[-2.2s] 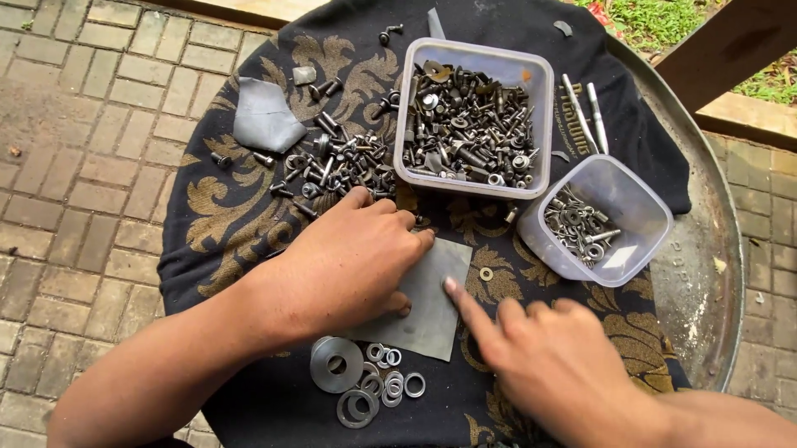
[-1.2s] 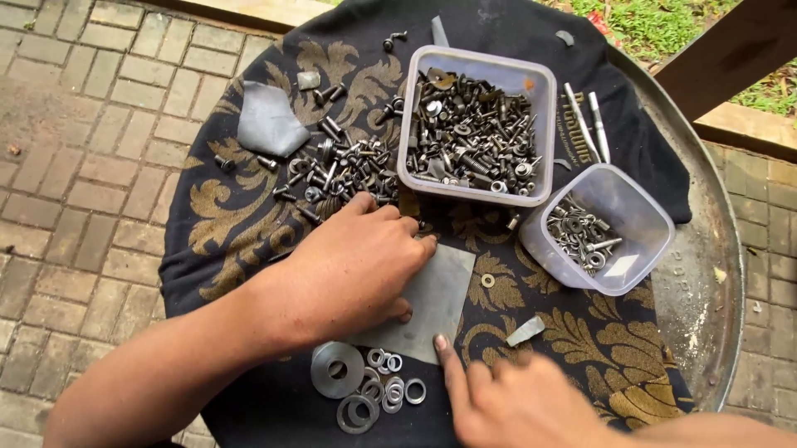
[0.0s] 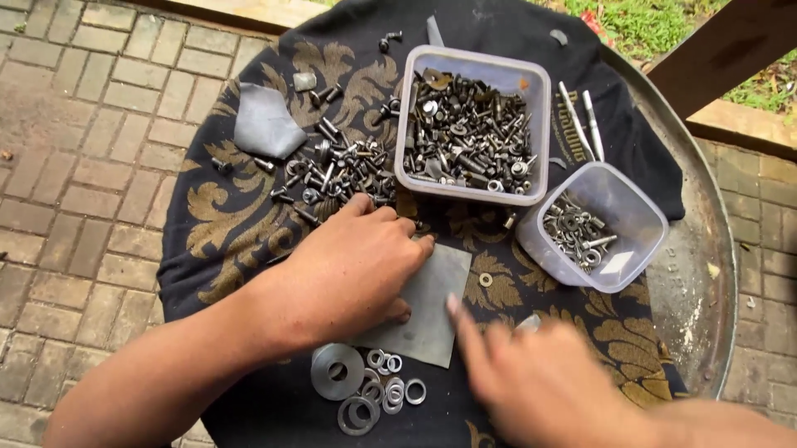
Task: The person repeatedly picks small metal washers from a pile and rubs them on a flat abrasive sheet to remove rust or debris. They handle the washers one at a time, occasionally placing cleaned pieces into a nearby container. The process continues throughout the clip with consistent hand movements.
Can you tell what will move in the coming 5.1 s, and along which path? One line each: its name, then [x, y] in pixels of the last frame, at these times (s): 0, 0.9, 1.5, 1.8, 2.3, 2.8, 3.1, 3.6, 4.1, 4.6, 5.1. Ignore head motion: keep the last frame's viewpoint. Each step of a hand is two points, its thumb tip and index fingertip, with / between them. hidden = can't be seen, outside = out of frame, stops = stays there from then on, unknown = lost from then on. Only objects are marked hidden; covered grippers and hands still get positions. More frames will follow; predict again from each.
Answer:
small metal washer: hidden hidden hidden [449, 316] [448, 299] [448, 298] [449, 299] [448, 303] [451, 297] [439, 315] [427, 325]
right hand: [501, 365]/[454, 296] [501, 321]/[454, 257] [466, 327]/[441, 273] [462, 339]/[473, 326] [463, 305]/[465, 293] [460, 313]/[468, 302] [460, 313]/[473, 309] [452, 320]/[456, 293] [454, 321]/[470, 295] [443, 337]/[465, 331] [432, 343]/[441, 340]

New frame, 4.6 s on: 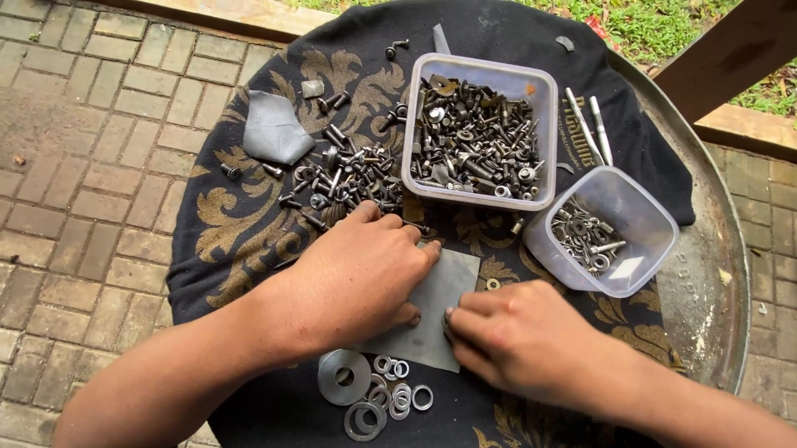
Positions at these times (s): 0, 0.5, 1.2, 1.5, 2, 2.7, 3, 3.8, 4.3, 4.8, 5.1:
small metal washer: [447, 320] [435, 330] [436, 314] hidden hidden hidden hidden [459, 292] [464, 291] [452, 284] [446, 273]
right hand: [451, 342]/[473, 336] [440, 349]/[450, 345] [447, 332]/[449, 328] [454, 323]/[458, 322] [443, 348]/[447, 348] [436, 329]/[451, 334] [450, 327]/[468, 334] [455, 304]/[473, 312] [463, 301]/[487, 312] [450, 297]/[468, 302] [447, 285]/[450, 284]

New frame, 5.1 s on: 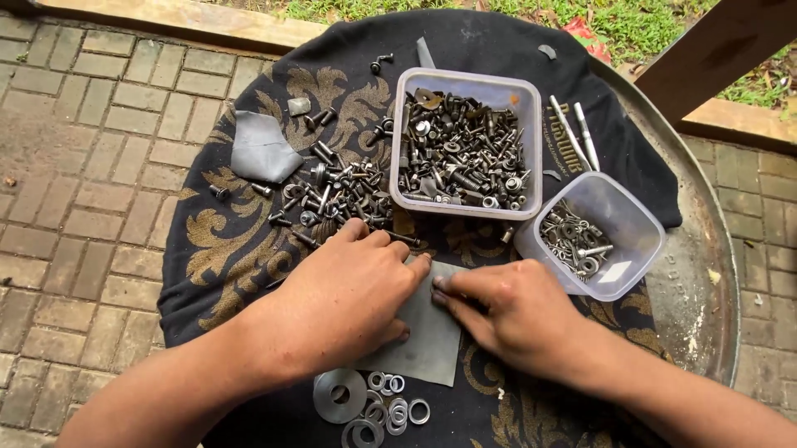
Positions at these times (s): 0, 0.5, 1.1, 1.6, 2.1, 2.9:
left hand: [402, 333]/[416, 267] [399, 327]/[411, 280] [398, 329]/[412, 278] [399, 331]/[412, 274] [398, 331]/[411, 273] [397, 321]/[416, 244]
right hand: [439, 298]/[442, 297] [447, 303]/[442, 304] [443, 290]/[455, 294] [437, 339]/[435, 342] [442, 327]/[462, 334] [445, 288]/[462, 293]

